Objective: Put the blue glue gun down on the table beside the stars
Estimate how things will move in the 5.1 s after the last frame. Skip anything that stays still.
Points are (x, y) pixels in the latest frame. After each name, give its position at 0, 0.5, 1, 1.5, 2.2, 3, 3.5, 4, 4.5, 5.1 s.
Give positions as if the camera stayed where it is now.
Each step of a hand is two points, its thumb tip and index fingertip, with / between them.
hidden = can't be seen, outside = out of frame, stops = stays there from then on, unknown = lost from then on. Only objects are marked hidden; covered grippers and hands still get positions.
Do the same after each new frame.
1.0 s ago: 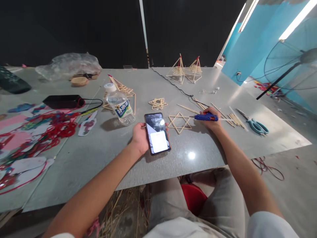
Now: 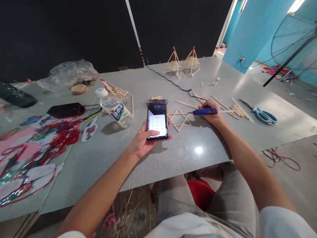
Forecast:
black smartphone: (157, 121) (158, 122) (159, 122) (160, 120) (158, 122) (161, 122) (159, 123) (160, 122) (164, 124) (166, 125)
left hand: (161, 133)/(160, 115) (158, 126)/(161, 116) (153, 125)/(163, 116) (167, 137)/(162, 118) (156, 122)/(163, 122) (170, 138)/(163, 123) (171, 137)/(162, 125) (164, 132)/(164, 123) (161, 137)/(165, 124) (164, 139)/(168, 125)
right hand: (197, 107)/(198, 102) (197, 106)/(199, 102) (198, 106)/(198, 103) (198, 107)/(199, 103) (198, 106)/(199, 103) (198, 106)/(199, 104) (197, 108)/(202, 110) (196, 106)/(202, 109) (198, 105)/(200, 105) (197, 107)/(202, 109)

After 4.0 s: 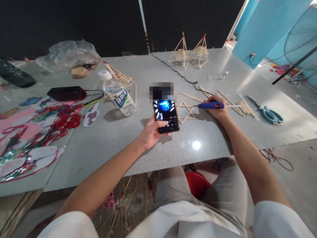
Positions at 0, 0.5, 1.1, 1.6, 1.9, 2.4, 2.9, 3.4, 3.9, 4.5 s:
black smartphone: (164, 112) (169, 115) (171, 116) (170, 116) (169, 117) (167, 113) (173, 123) (172, 126) (173, 131) (172, 135)
left hand: (169, 122)/(168, 114) (165, 127)/(169, 115) (168, 130)/(172, 117) (164, 117)/(172, 115) (162, 109)/(172, 111) (159, 109)/(171, 110) (168, 121)/(178, 119) (166, 119)/(180, 119) (166, 120)/(181, 122) (166, 118)/(182, 125)

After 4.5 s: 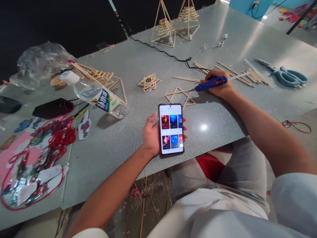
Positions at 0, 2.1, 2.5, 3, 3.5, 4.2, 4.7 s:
black smartphone: (171, 130) (176, 133) (168, 129) (158, 122) (157, 117) (167, 123) (164, 120)
left hand: (159, 111)/(181, 115) (164, 128)/(175, 109) (154, 112)/(169, 106) (146, 112)/(161, 104) (142, 103)/(161, 100) (170, 118)/(172, 109) (159, 111)/(168, 106)

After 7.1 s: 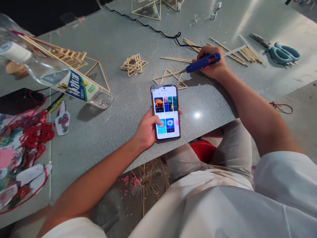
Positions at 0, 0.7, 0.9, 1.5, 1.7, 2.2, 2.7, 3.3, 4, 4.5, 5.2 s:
blue glue gun: (204, 62) (203, 62) (204, 62) (204, 62) (203, 62) (204, 62) (204, 61) (203, 62) (203, 58) (203, 53) (202, 55)
left hand: (165, 124)/(170, 99) (165, 115)/(171, 100) (155, 99)/(171, 98) (158, 102)/(172, 101) (163, 113)/(174, 105) (155, 106)/(172, 101) (156, 110)/(172, 100) (160, 108)/(172, 101) (160, 104)/(173, 103) (157, 101)/(173, 102) (163, 117)/(171, 101)

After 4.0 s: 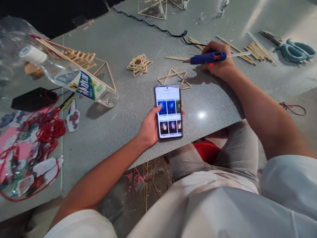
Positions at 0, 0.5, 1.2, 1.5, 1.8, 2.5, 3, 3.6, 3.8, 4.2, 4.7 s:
left hand: (164, 104)/(177, 103) (161, 101)/(176, 101) (167, 117)/(175, 101) (163, 119)/(175, 101) (160, 110)/(177, 104) (162, 108)/(176, 103) (175, 116)/(175, 103) (169, 109)/(175, 102) (161, 108)/(176, 103) (167, 121)/(175, 103) (162, 116)/(174, 101)

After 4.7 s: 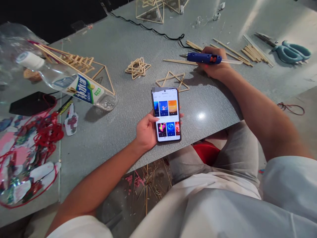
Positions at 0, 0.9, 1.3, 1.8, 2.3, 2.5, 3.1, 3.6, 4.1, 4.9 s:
left hand: (161, 119)/(173, 104) (176, 120)/(173, 106) (177, 121)/(172, 107) (165, 130)/(173, 106) (164, 113)/(175, 107) (170, 115)/(172, 107) (170, 116)/(172, 106) (167, 114)/(174, 106) (161, 111)/(176, 107) (164, 111)/(174, 106)

